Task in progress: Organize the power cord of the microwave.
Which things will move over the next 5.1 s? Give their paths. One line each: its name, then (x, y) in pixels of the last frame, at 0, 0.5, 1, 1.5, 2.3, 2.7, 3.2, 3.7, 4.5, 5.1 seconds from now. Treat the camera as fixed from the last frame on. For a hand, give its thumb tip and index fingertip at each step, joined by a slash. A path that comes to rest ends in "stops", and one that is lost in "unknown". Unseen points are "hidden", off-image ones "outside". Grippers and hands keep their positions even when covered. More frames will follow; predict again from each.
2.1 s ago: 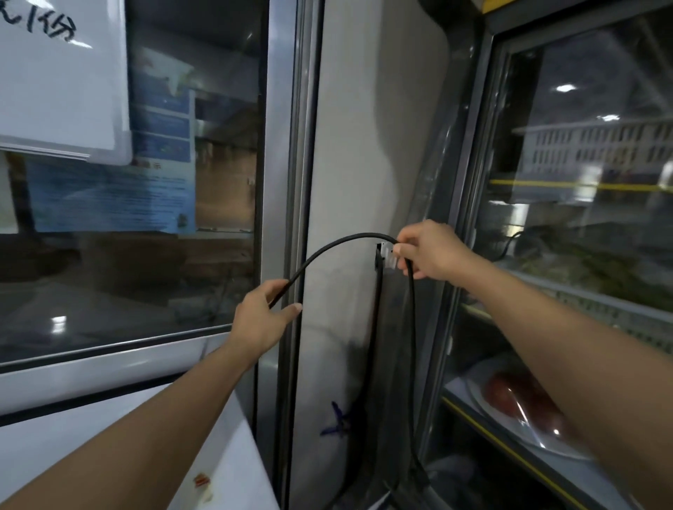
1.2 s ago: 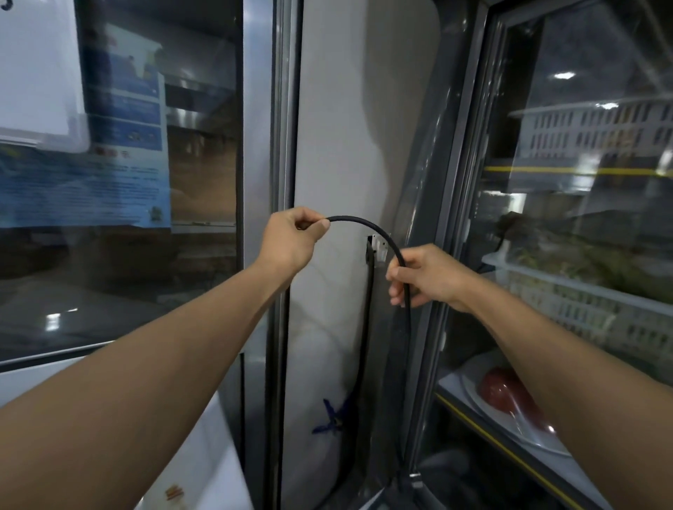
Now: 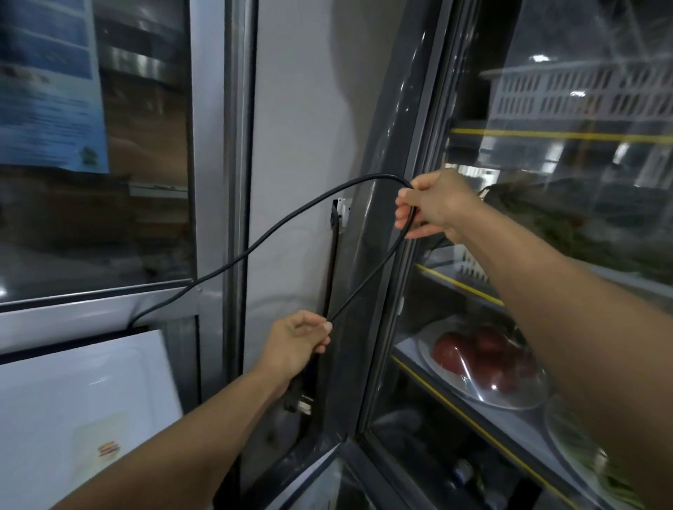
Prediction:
black power cord: (384, 177) (367, 183) (368, 220) (271, 266) (230, 285) (221, 296) (228, 304) (220, 305) (219, 322) (222, 330)
left hand: (327, 328)/(326, 331) (259, 263)/(230, 230) (247, 266)/(246, 257) (254, 276)/(254, 265) (210, 287)/(207, 284) (209, 295)/(203, 295) (180, 302)/(181, 292) (156, 327)/(159, 319) (155, 317)/(169, 287) (154, 311)/(166, 300)
right hand: (400, 188)/(399, 201) (388, 206)/(388, 213) (384, 252)/(382, 246) (276, 259)/(272, 254) (233, 314)/(245, 272) (209, 311)/(235, 295) (230, 313)/(235, 318) (223, 317)/(230, 321) (216, 340)/(220, 343) (222, 346)/(220, 345)

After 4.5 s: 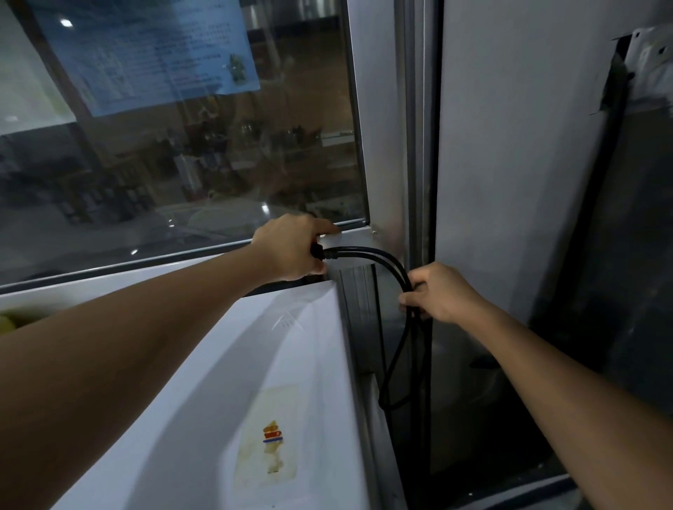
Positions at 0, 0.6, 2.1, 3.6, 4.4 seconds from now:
black power cord: (400, 276) (404, 287) (405, 291) (365, 279) (370, 288)
left hand: (325, 267)/(338, 230) (324, 259)/(337, 246) (328, 261)/(339, 248) (295, 277)/(293, 263) (286, 273)/(283, 263)
right hand: (397, 297)/(402, 301) (405, 307)/(402, 305) (405, 307)/(408, 316) (365, 329)/(357, 329) (374, 363)/(370, 336)

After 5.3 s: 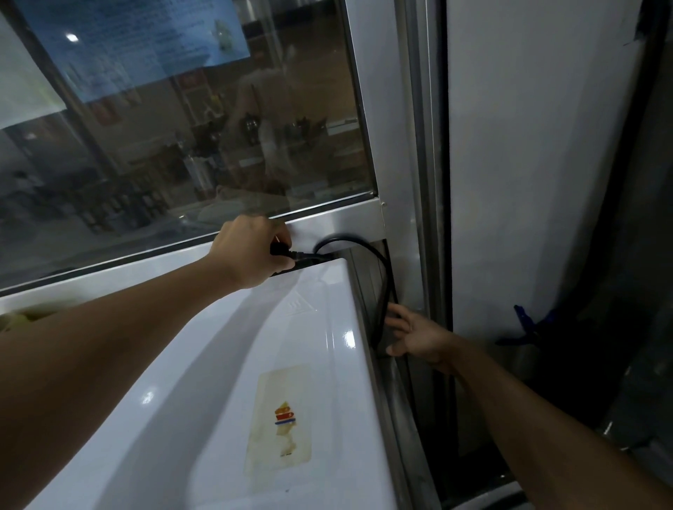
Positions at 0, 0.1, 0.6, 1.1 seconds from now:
left hand: (292, 255)/(287, 244) (292, 253)/(288, 244) (291, 250)/(288, 241) (284, 266)/(285, 250)
right hand: (388, 356)/(386, 308) (384, 355)/(388, 308) (382, 343)/(394, 301) (386, 325)/(400, 286)

